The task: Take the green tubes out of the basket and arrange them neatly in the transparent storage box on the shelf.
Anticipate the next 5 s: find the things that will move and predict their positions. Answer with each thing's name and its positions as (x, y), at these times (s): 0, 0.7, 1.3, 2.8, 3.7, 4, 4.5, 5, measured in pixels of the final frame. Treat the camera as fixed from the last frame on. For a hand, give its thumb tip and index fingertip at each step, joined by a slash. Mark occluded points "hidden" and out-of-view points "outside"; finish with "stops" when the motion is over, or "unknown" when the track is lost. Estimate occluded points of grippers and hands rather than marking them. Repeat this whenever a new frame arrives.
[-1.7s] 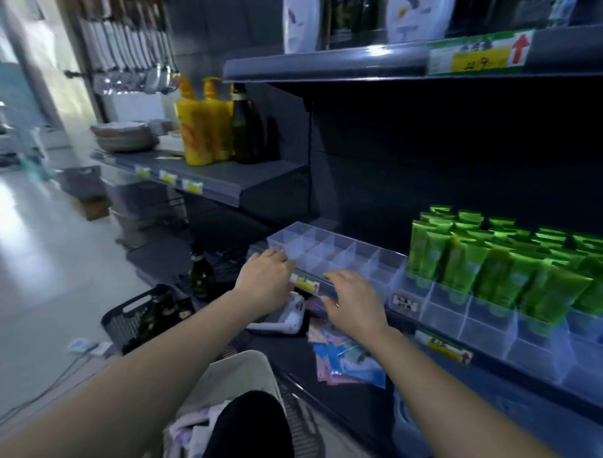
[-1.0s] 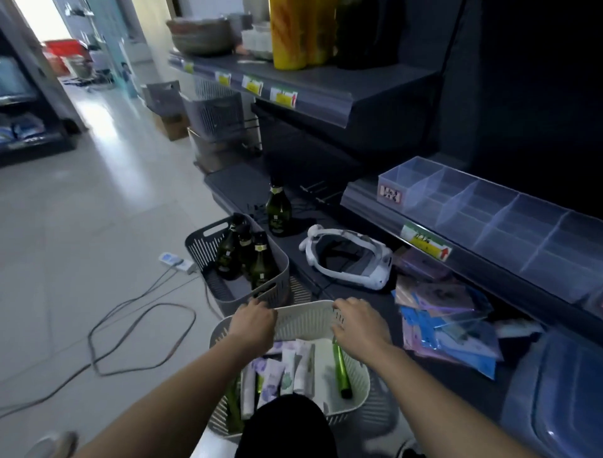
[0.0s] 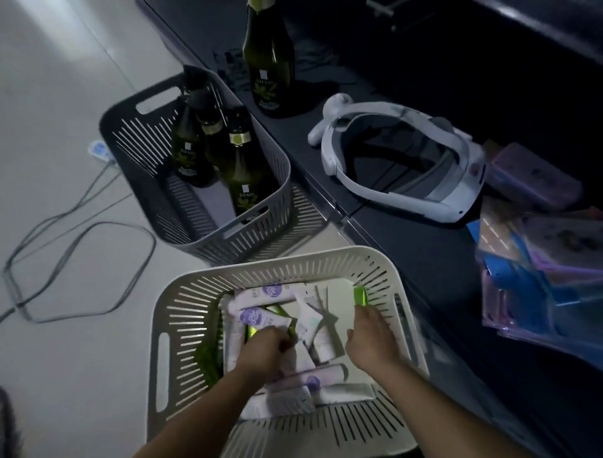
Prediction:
green tube with black cap: (361, 300) (342, 329) (338, 315) hidden hidden hidden hidden hidden
left hand: (279, 357)/(290, 342) (278, 342)/(280, 322) (298, 305)/(296, 291) unknown
right hand: (349, 329)/(355, 306) (338, 348)/(340, 338) (326, 320)/(326, 329) unknown

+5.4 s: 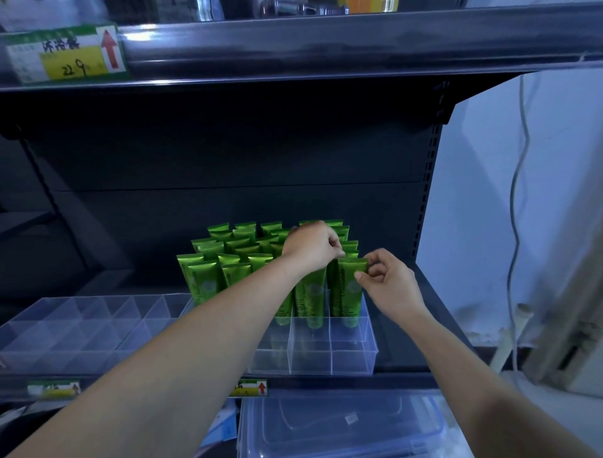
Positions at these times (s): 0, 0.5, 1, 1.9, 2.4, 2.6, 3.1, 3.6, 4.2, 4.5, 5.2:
green tube with black cap: (335, 285) (336, 283) (341, 272) stops
left hand: (347, 251)/(341, 255) (345, 249)/(340, 239) (222, 259)/(224, 239) outside outside outside outside outside outside outside outside
right hand: (356, 271)/(362, 264) (351, 269)/(362, 237) (243, 280)/(249, 247) outside outside outside outside outside outside outside outside

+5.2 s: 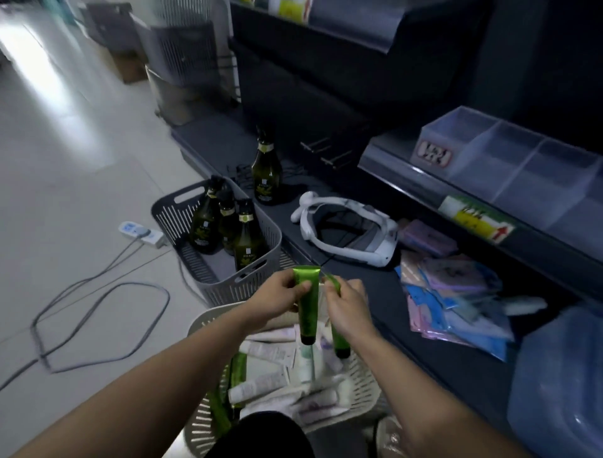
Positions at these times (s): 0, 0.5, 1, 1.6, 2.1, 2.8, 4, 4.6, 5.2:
green tube with black cap: (307, 302) (474, 266) outside outside outside outside hidden hidden hidden
green tube with black cap: (338, 321) (499, 305) outside outside outside outside hidden hidden hidden
left hand: (310, 281)/(313, 281) (462, 227)/(460, 220) outside outside outside outside (233, 345)/(234, 322) (234, 356)/(236, 344) (236, 369)/(233, 371)
right hand: (331, 278)/(323, 279) (508, 243)/(518, 246) unknown

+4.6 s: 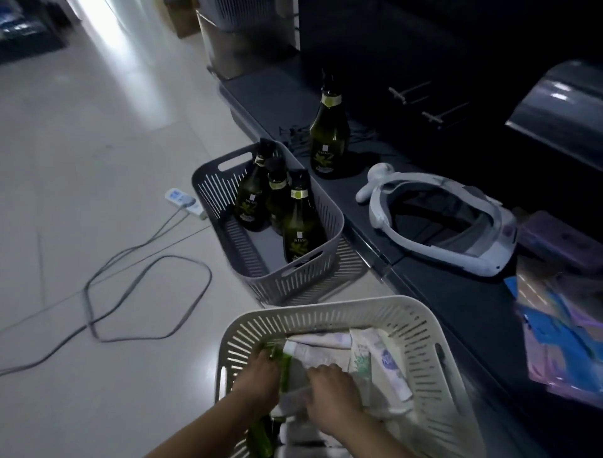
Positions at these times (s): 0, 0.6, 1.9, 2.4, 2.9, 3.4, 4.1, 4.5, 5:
green tube with black cap: (271, 354) (270, 366) (335, 337) (470, 325) hidden hidden hidden hidden hidden
green tube with black cap: (285, 371) (283, 367) (375, 352) outside hidden hidden hidden hidden hidden
left hand: (276, 369)/(279, 351) (277, 376)/(274, 375) (351, 329)/(348, 326) outside unknown
right hand: (312, 387)/(310, 377) (283, 371)/(281, 365) (385, 331)/(382, 328) outside unknown

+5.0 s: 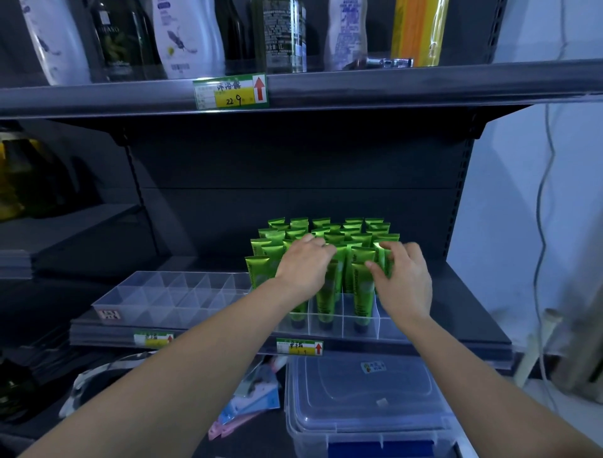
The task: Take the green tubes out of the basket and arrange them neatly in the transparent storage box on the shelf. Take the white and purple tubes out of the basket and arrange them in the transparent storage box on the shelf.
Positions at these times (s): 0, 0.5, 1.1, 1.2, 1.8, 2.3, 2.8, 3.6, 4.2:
left hand: (320, 262)/(333, 248) (225, 308)/(222, 298) outside outside outside outside outside outside outside
right hand: (369, 260)/(381, 244) (249, 307)/(250, 285) outside outside outside outside outside outside outside

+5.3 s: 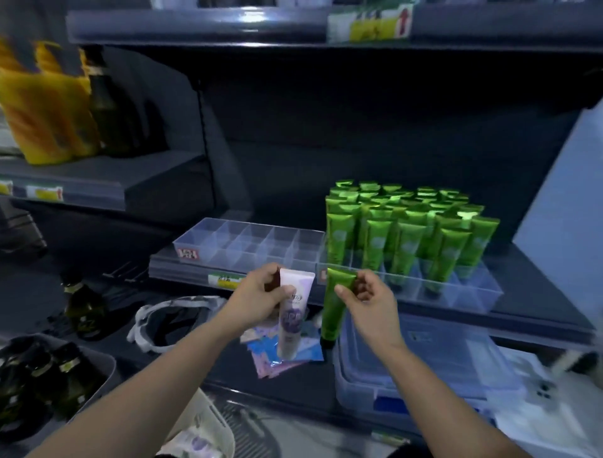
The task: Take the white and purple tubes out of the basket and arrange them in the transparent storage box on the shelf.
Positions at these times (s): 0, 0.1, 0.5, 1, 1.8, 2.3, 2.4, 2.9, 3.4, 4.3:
green tube with black cap: (334, 303) (364, 289) (482, 235) (501, 245) (480, 262) stops
white and purple tube: (293, 313) (315, 299) (387, 274) (401, 272) (381, 273) (355, 260) (345, 252) (292, 226) (299, 205) (311, 229)
left hand: (290, 288)/(290, 284) (314, 273)/(315, 269) (391, 245)/(393, 239) (407, 243)/(412, 238) (386, 243)/(391, 238) (357, 232)/(358, 223) (345, 224)/(346, 216) (290, 203)/(289, 194) (283, 186)/(286, 168) (292, 212)/(293, 193)
right hand: (335, 286)/(347, 287) (365, 269)/(378, 269) (485, 211)/(495, 211) (504, 222)/(509, 220) (486, 246)/(495, 236) (447, 213)/(457, 196) (406, 214)/(409, 199) (298, 199)/(298, 196) (303, 176)/(303, 172) (327, 201)/(320, 200)

